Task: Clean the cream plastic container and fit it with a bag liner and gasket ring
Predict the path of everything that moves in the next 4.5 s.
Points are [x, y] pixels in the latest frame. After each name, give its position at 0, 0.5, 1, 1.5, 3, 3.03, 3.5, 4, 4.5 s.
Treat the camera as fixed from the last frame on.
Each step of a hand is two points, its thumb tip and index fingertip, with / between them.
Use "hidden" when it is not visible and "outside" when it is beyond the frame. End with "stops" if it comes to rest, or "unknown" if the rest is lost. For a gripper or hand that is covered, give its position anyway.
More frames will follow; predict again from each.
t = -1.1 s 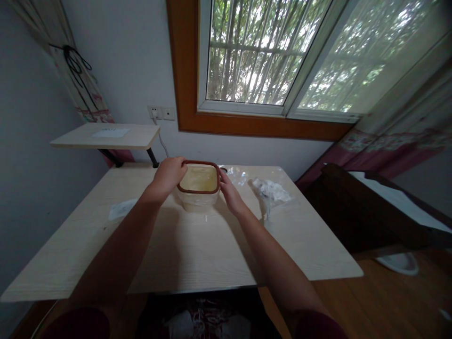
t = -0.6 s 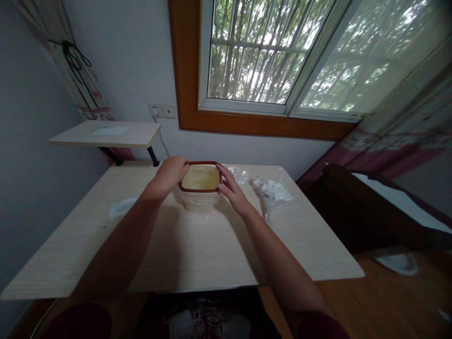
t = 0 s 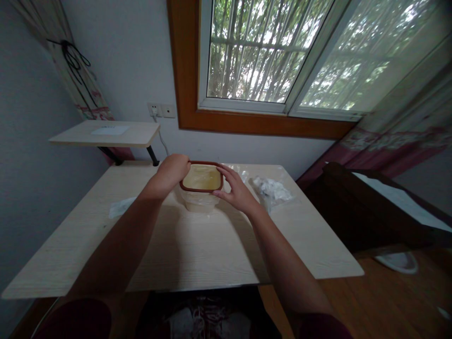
left hand: [190, 164]/[188, 167] [190, 168]/[190, 169] [190, 167]/[190, 169] [197, 174]/[200, 172] [186, 177]/[195, 171] [185, 176]/[195, 170] [186, 195]/[191, 187] [187, 194]/[191, 188] [180, 180]/[188, 175]

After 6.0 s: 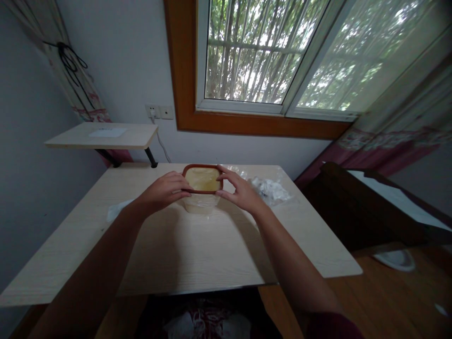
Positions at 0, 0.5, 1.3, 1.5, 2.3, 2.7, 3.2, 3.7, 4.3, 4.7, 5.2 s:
brown gasket ring: [203, 179] [201, 179] [200, 178] [201, 179] [210, 186] [206, 188] [207, 171] [205, 177] [202, 180] stops
left hand: [190, 196]/[194, 192] [185, 174]/[188, 169] [185, 182]/[184, 173] [186, 192]/[186, 181] [182, 189]/[189, 187] [181, 182]/[190, 183] [183, 173]/[186, 165] [187, 179]/[186, 169] stops
right hand: [216, 193]/[217, 182] [214, 195]/[215, 180] [213, 196]/[216, 183] [214, 195]/[217, 184] [230, 169]/[226, 164] [226, 181]/[220, 170] [225, 176]/[219, 172] [221, 174]/[219, 168] [219, 175]/[217, 168] stops

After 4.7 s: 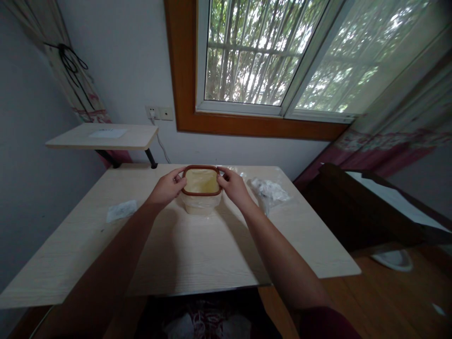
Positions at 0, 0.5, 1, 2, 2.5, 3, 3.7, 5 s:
left hand: [187, 179]/[187, 168] [187, 179]/[187, 168] [184, 177]/[187, 164] [195, 165]/[200, 164] [194, 168]/[196, 168] [193, 167]/[194, 166] [189, 181]/[193, 167] [183, 197]/[181, 173]
right hand: [219, 176]/[216, 169] [218, 177]/[216, 169] [217, 178]/[216, 167] [220, 175]/[219, 168] [217, 179]/[215, 170] [218, 179]/[215, 170] [214, 184]/[212, 168] [218, 194]/[218, 174]

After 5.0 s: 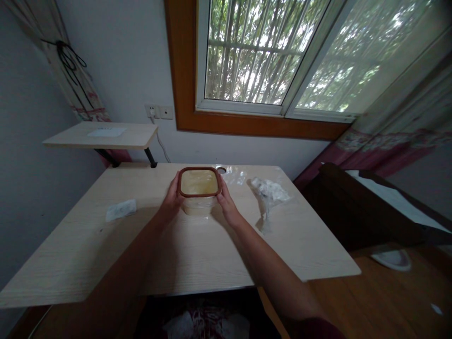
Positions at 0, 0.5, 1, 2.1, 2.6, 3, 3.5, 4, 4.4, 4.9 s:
white folded wipe: [121, 210] [121, 210] [121, 210] [121, 210] [128, 208] [133, 213] [170, 206] [205, 201] [251, 182] [288, 192]
left hand: [182, 197]/[181, 173] [197, 206]/[187, 183] [198, 210]/[182, 180] [195, 213]/[184, 181] [130, 201]/[133, 195] [141, 206]/[135, 206] [171, 199]/[166, 198] [204, 191]/[199, 189] [188, 187]/[189, 182] [195, 200]/[192, 185]

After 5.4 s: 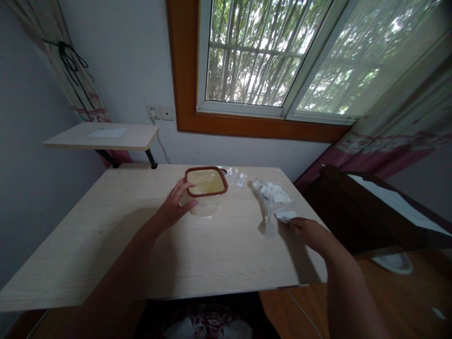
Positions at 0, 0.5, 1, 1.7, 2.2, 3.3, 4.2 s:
cream plastic container with clear liner: [206, 191] [207, 192] [209, 191] [219, 190] [249, 187] [264, 189] [268, 190]
brown gasket ring: [206, 182] [208, 180] [210, 181] [221, 180] [253, 177] [268, 179] [272, 180]
white folded wipe: [285, 217] [287, 219] [291, 224] stops
left hand: [195, 201]/[193, 186] [198, 205]/[182, 178] [198, 209]/[188, 187] [193, 207]/[187, 190] [192, 206]/[189, 193] [191, 205]/[189, 196] [190, 205]/[189, 197]
right hand: [291, 225]/[285, 226] [264, 204]/[259, 197] [218, 202]/[230, 179] [238, 193]/[235, 189] [269, 191]/[266, 187] [285, 194]/[283, 189] [293, 199]/[289, 187]

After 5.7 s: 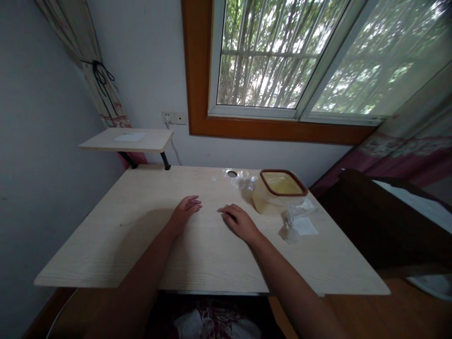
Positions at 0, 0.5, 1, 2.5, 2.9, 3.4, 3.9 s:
left hand: [198, 205]/[198, 198] [202, 204]/[198, 188] [198, 195]/[194, 173] [200, 200]/[196, 178] [198, 191]/[199, 182] [208, 197]/[209, 197] [209, 199]/[210, 198]
right hand: [225, 215]/[218, 211] [211, 205]/[214, 190] [219, 192]/[227, 174] [215, 198]/[224, 179] [218, 193]/[217, 185] [247, 190]/[246, 182] [261, 190]/[264, 193]

